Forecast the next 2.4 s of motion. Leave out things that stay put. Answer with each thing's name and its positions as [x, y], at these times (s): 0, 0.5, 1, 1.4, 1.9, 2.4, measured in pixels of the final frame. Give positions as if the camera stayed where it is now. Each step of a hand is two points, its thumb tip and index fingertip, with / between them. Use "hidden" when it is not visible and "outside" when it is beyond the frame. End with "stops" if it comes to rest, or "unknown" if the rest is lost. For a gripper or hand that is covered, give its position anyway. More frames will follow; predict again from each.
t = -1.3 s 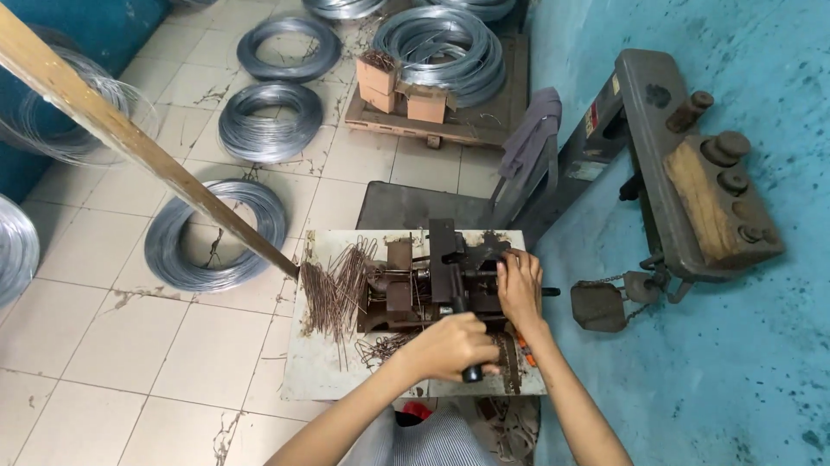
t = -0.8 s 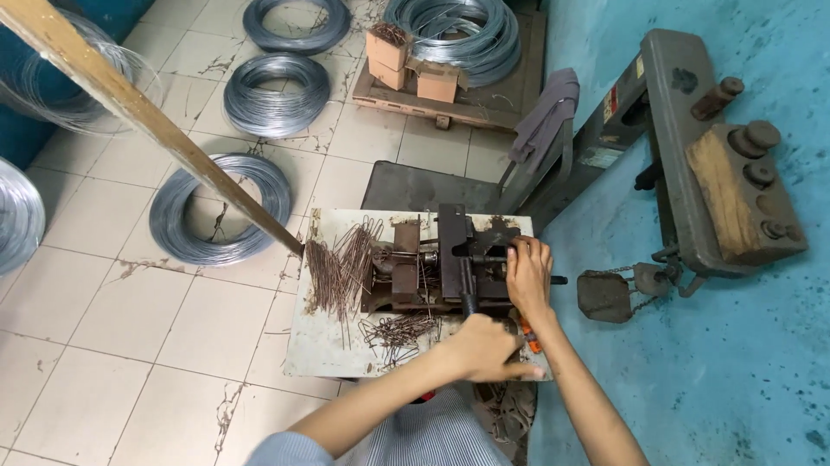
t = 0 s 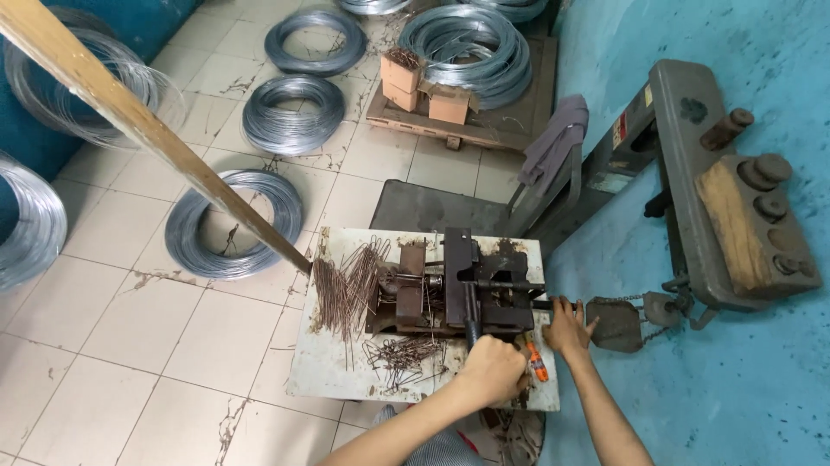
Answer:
black metal crank handle: [541, 300] [545, 327] [577, 282] [560, 244] [535, 258] [541, 315]
left hand: [534, 378]/[503, 378] [526, 374]/[513, 356] [505, 382]/[512, 345] [526, 368]/[523, 340] [526, 357]/[522, 339] [521, 356]/[517, 343]
right hand: [546, 318]/[555, 295] [558, 372]/[569, 377] [619, 299]/[618, 280] [609, 214]/[614, 204] [543, 271]/[557, 222] [548, 357]/[551, 350]

